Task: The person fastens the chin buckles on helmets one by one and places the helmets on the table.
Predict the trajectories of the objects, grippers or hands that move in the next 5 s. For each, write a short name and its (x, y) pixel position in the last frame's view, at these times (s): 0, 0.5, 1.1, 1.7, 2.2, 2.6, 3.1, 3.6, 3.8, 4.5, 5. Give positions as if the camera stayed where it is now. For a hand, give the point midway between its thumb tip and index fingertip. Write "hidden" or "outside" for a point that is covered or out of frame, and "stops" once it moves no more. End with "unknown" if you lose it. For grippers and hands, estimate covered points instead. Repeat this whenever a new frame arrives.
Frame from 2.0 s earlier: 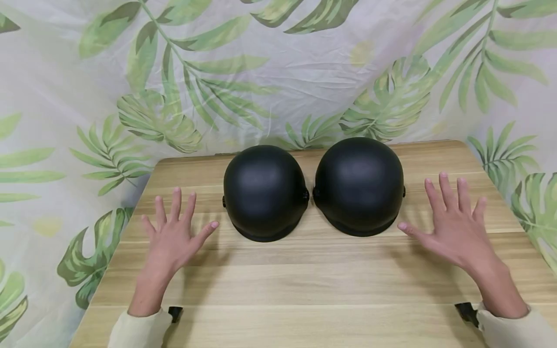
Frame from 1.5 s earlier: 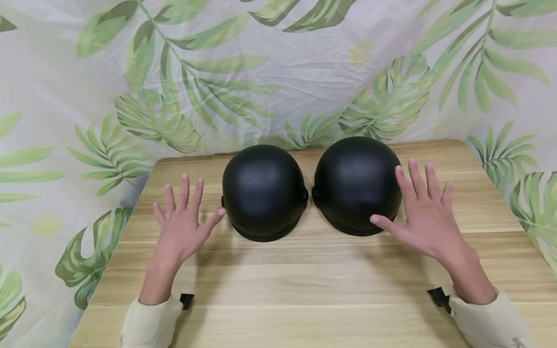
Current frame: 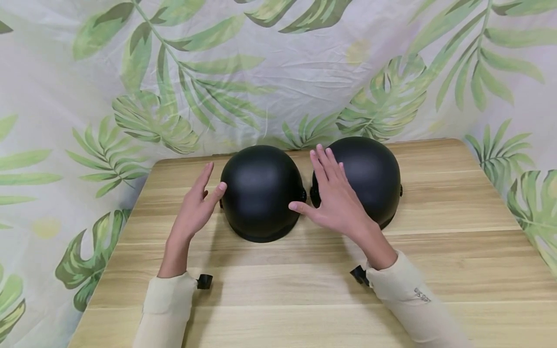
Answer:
black helmet: (262, 192) (262, 192) (262, 192) (262, 192) (261, 193) (254, 192) (251, 189) (252, 186) stops
right hand: (291, 178) (277, 176) (276, 177) (276, 177) (275, 177) (268, 177) (264, 175) (270, 171) stops

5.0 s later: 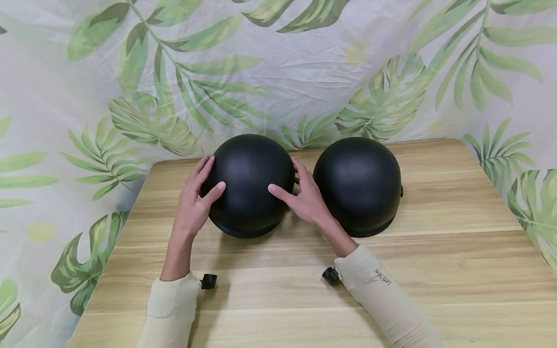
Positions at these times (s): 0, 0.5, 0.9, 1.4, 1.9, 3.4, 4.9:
left hand: (211, 169) (211, 167) (211, 169) (212, 167) (210, 167) (206, 163) (228, 168)

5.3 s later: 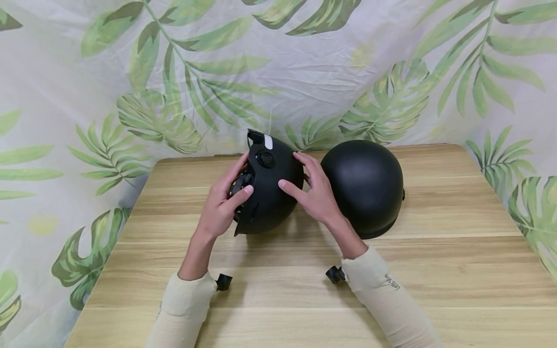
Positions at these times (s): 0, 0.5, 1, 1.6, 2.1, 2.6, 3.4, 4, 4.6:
black helmet: (267, 183) (269, 183) (273, 184) (275, 187) (273, 185) (260, 184) stops
left hand: (241, 169) (248, 174) (240, 173) (231, 180) (229, 182) (212, 176) (209, 174) (206, 172) (206, 179)
right hand: (278, 167) (278, 166) (284, 164) (286, 162) (287, 161) (285, 165) (290, 167) (289, 171) (291, 175)

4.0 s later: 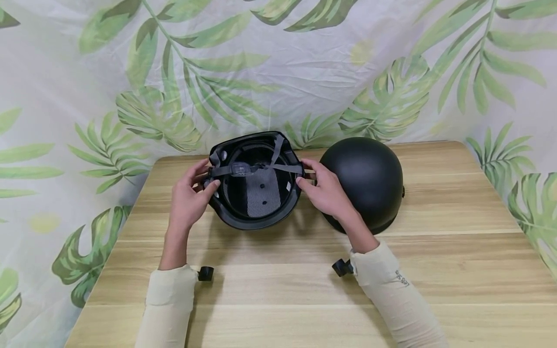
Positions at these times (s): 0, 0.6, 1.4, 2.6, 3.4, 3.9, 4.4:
right hand: (288, 169) (290, 173) (287, 177) (229, 158) (213, 162) (209, 168) (210, 173)

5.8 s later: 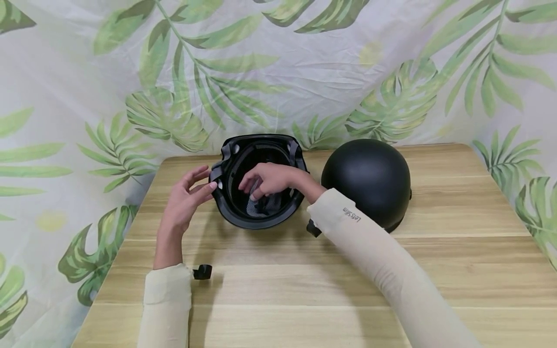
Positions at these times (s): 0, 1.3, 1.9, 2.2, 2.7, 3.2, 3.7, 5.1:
left hand: (204, 174) (206, 174) (206, 174) (206, 173) (201, 171) (193, 167) (186, 155) (222, 156)
right hand: (238, 195) (239, 191) (236, 183) (239, 181) (247, 181) (251, 178) (252, 174) (252, 169)

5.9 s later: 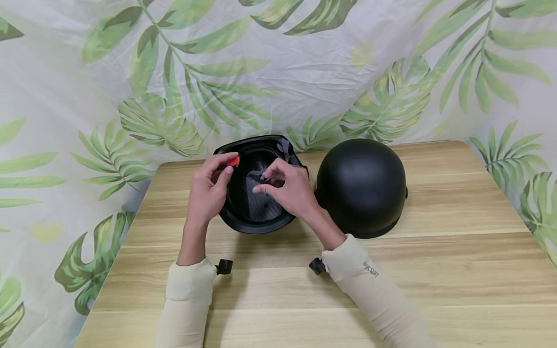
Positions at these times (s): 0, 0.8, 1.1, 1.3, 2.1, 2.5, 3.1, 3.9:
left hand: (226, 162) (235, 171) stops

